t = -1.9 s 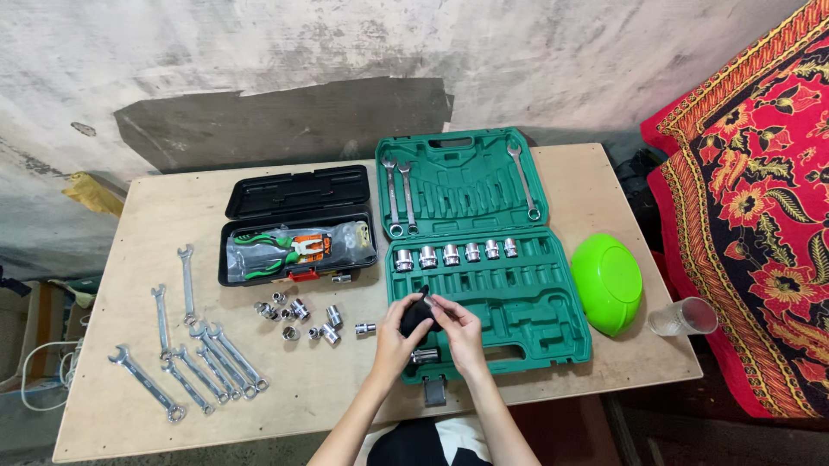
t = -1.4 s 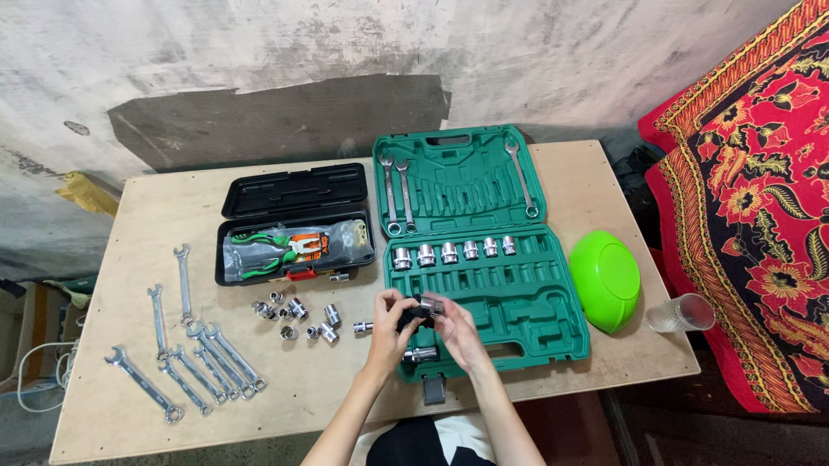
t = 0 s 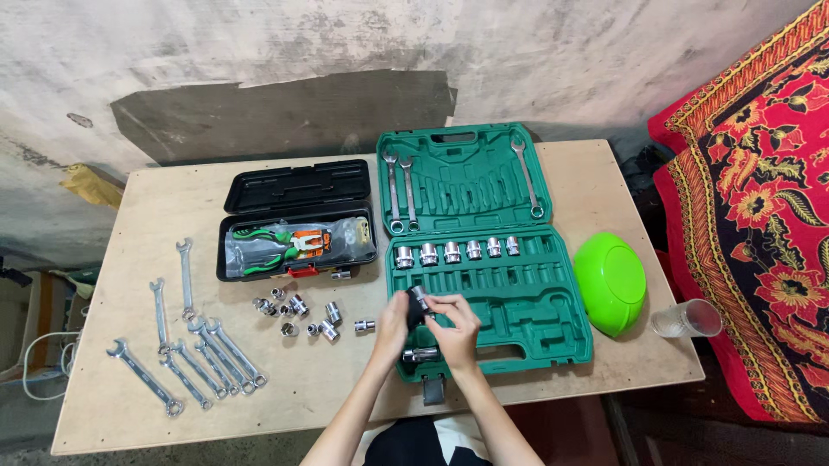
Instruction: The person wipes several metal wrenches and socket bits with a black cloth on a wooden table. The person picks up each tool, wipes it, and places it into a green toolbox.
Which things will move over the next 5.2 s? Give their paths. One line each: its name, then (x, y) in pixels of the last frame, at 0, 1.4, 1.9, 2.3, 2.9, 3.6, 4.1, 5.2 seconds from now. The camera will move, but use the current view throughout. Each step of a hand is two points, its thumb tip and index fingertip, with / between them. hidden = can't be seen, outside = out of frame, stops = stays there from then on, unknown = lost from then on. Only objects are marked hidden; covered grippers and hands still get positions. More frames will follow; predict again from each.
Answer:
black cloth: (413, 308) (409, 299) (381, 304) (329, 312) (316, 317) (307, 328) (207, 369) (231, 335)
chrome socket bit: (422, 300) hidden (431, 271) (410, 286) (405, 288) (401, 286) (406, 275) (406, 275)
large chrome combination wrench: (145, 375) (145, 375) (145, 375) (145, 375) (145, 375) (145, 375) (145, 375) (174, 349)
bunch of chrome wrenches: (216, 361) (216, 361) (216, 361) (216, 361) (216, 361) (216, 361) (216, 361) (249, 344)
left hand: (402, 290)/(416, 300) (415, 297)/(410, 285) (385, 297)/(393, 296) (324, 303)/(334, 296) (313, 310)/(322, 301) (293, 320)/(314, 310) (224, 349)/(212, 353) (245, 326)/(211, 318)
right hand: (427, 316)/(429, 300) (416, 314)/(412, 287) (424, 287)/(432, 259) (407, 296)/(406, 271) (402, 303)/(402, 271) (393, 294)/(390, 270) (305, 353)/(294, 353) (266, 370)/(253, 335)

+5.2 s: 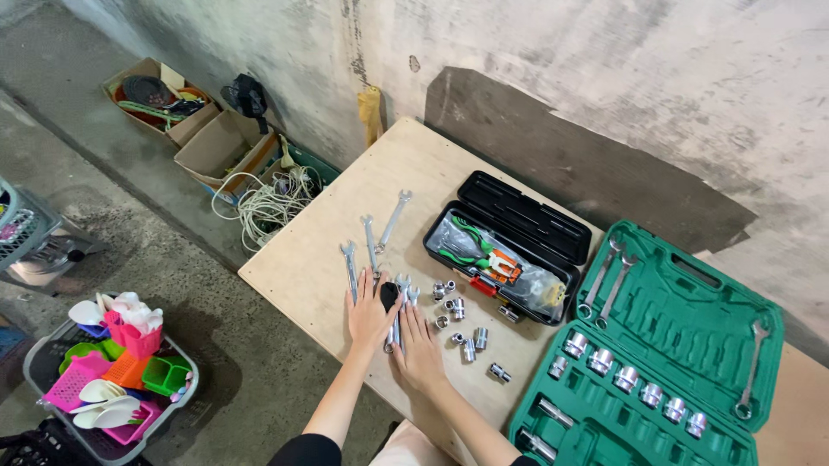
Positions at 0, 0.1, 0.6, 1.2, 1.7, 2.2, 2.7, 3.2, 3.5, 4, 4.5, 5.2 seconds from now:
black cloth: (389, 295) (392, 297) (394, 246) (397, 260) (455, 341) (522, 390) (516, 367) (520, 358) (513, 336) (566, 338) (560, 335) (556, 327)
long chrome combination wrench: (392, 220) (392, 220) (396, 215) (388, 239) (461, 297) (560, 344) (553, 353) (569, 369) stops
medium chrome combination wrench: (370, 245) (370, 245) (366, 235) (369, 263) stops
left hand: (403, 298)/(385, 271) (405, 300)/(387, 274) (384, 249)/(382, 240) (405, 270)/(389, 268) (460, 354)/(450, 325) (526, 394)/(520, 377) (506, 368)/(509, 359) (509, 363)/(514, 357) (516, 340)/(517, 325) (545, 355)/(571, 344) (535, 337)/(554, 319) (531, 349)/(558, 336)
right hand: (393, 345)/(405, 310) (396, 346)/(408, 310) (397, 356)/(409, 318) (397, 353)/(406, 317) (472, 330)/(462, 321) (543, 369)/(544, 358) (544, 378)/(547, 365) (560, 396)/(572, 377) (562, 398)/(575, 382) (558, 397)/(569, 378) (561, 396)/(572, 379) (559, 396)/(571, 403)

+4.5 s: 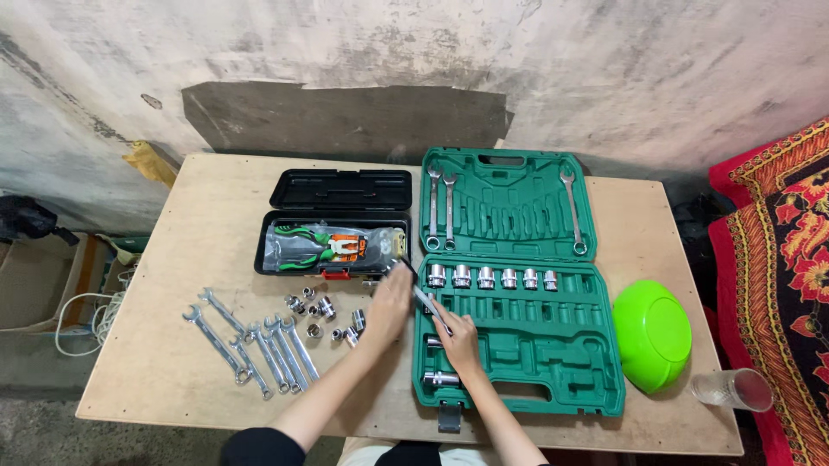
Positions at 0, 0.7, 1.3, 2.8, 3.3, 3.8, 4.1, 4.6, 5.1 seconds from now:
black cloth: (408, 269) (399, 266) (432, 305) (392, 267) (402, 261) (399, 260) (397, 259) (422, 278) (422, 291)
left hand: (391, 284)/(395, 260) (390, 297)/(403, 272) (413, 316)/(431, 299) (410, 282)/(403, 259) (409, 293)/(404, 268) (425, 307)/(425, 276) (406, 300)/(414, 270) (407, 306)/(419, 277) (400, 307)/(421, 279)
right hand: (433, 317)/(433, 299) (432, 319)/(444, 318) stops

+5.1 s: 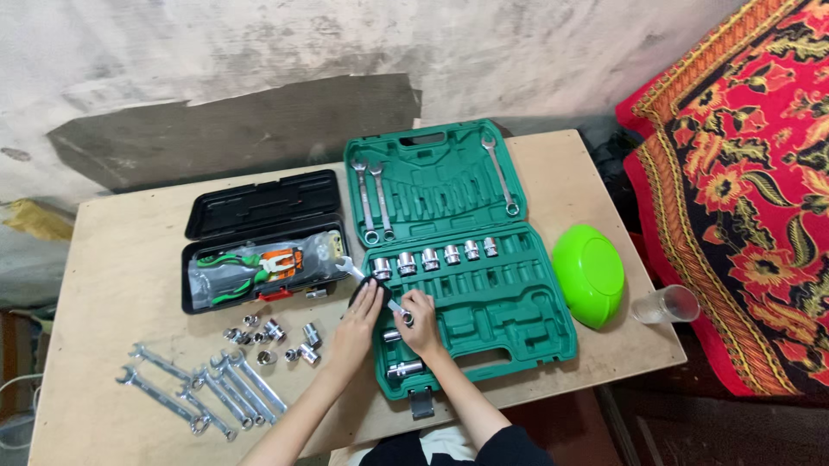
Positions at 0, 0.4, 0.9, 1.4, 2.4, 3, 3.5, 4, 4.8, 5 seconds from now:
black cloth: (372, 290) (378, 295) (380, 294) (354, 272) (377, 293) (359, 277) (336, 277) (346, 277) (333, 282) (319, 276)
left hand: (353, 311)/(368, 278) (357, 314)/(380, 284) (361, 310)/(377, 284) (355, 301)/(363, 278) (360, 312)/(368, 284) (366, 311)/(370, 283) (345, 312)/(344, 280) (351, 292)/(341, 272) (343, 290)/(332, 264) (345, 289)/(336, 261)

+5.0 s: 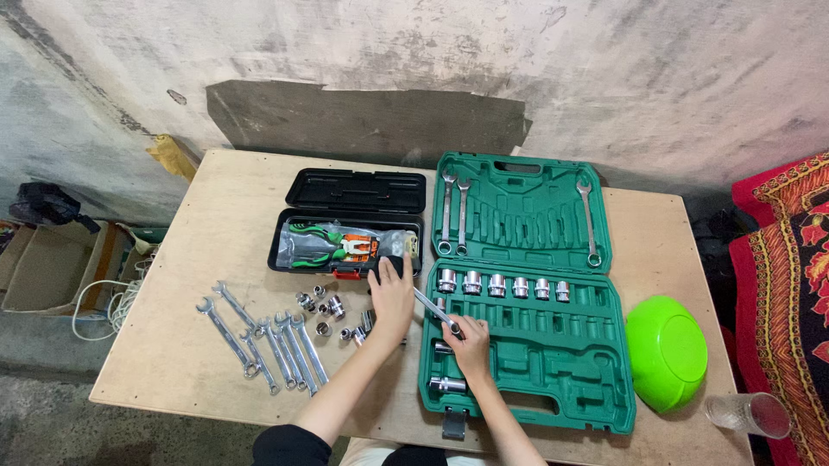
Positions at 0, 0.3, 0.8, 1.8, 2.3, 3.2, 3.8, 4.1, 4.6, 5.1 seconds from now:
black cloth: (390, 268) (396, 268) (418, 279) (434, 309) (436, 303) (436, 293) (416, 288) (412, 285) (409, 273) (412, 273)
long chrome combination wrench: (424, 300) (427, 301) (434, 295) (429, 295) (430, 296) (433, 300) (440, 310) (432, 304) stops
left hand: (409, 288)/(409, 259) (415, 289)/(413, 260) (416, 307)/(419, 278) (433, 316)/(448, 296) (422, 324)/(444, 298) (422, 315)/(439, 292) (425, 303)/(426, 275) (407, 301)/(417, 272) (416, 301)/(422, 272) (414, 303)/(414, 275)
right hand: (443, 327)/(447, 323) (442, 326)/(447, 321) (445, 324)/(451, 320) (446, 327)/(453, 328) (445, 327)/(455, 335) stops

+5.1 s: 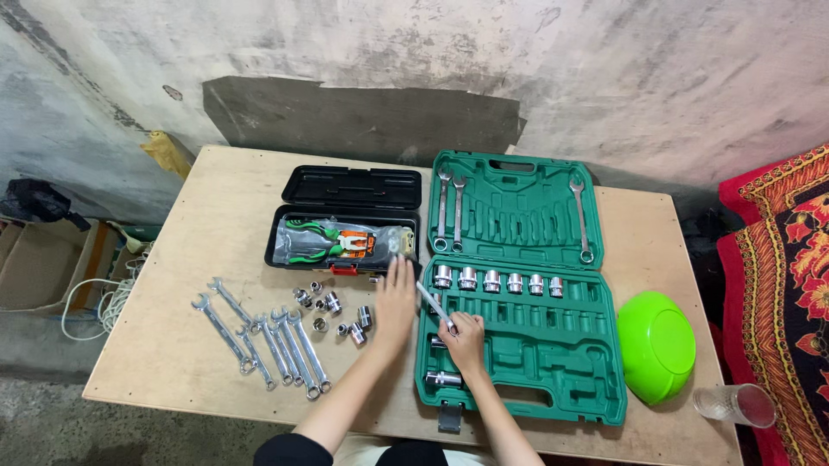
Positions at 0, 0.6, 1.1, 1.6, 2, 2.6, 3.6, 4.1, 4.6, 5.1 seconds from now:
black cloth: (408, 268) (428, 290) (415, 276) (413, 274) (422, 281) (412, 271) (410, 297) (447, 306) (462, 284) (466, 275)
long chrome combination wrench: (427, 296) (426, 296) (428, 300) (427, 299) (428, 297) (426, 299) (438, 282) (455, 282) (453, 318) (457, 314)
left hand: (410, 297)/(410, 270) (419, 303)/(427, 278) (408, 300)/(420, 276) (403, 300)/(416, 271) (417, 304)/(430, 282) (405, 294)/(414, 269) (402, 290)/(406, 275) (426, 300)/(439, 294) (454, 281)/(459, 286) (459, 276)/(464, 283)
right hand: (441, 322)/(452, 332) (440, 325)/(452, 333) (440, 326)/(451, 335) (440, 326)/(452, 336) (439, 324)/(453, 334) (439, 325)/(451, 335) (453, 322)/(445, 332) (461, 330)/(450, 333) (449, 347)/(441, 353) (454, 345)/(446, 353)

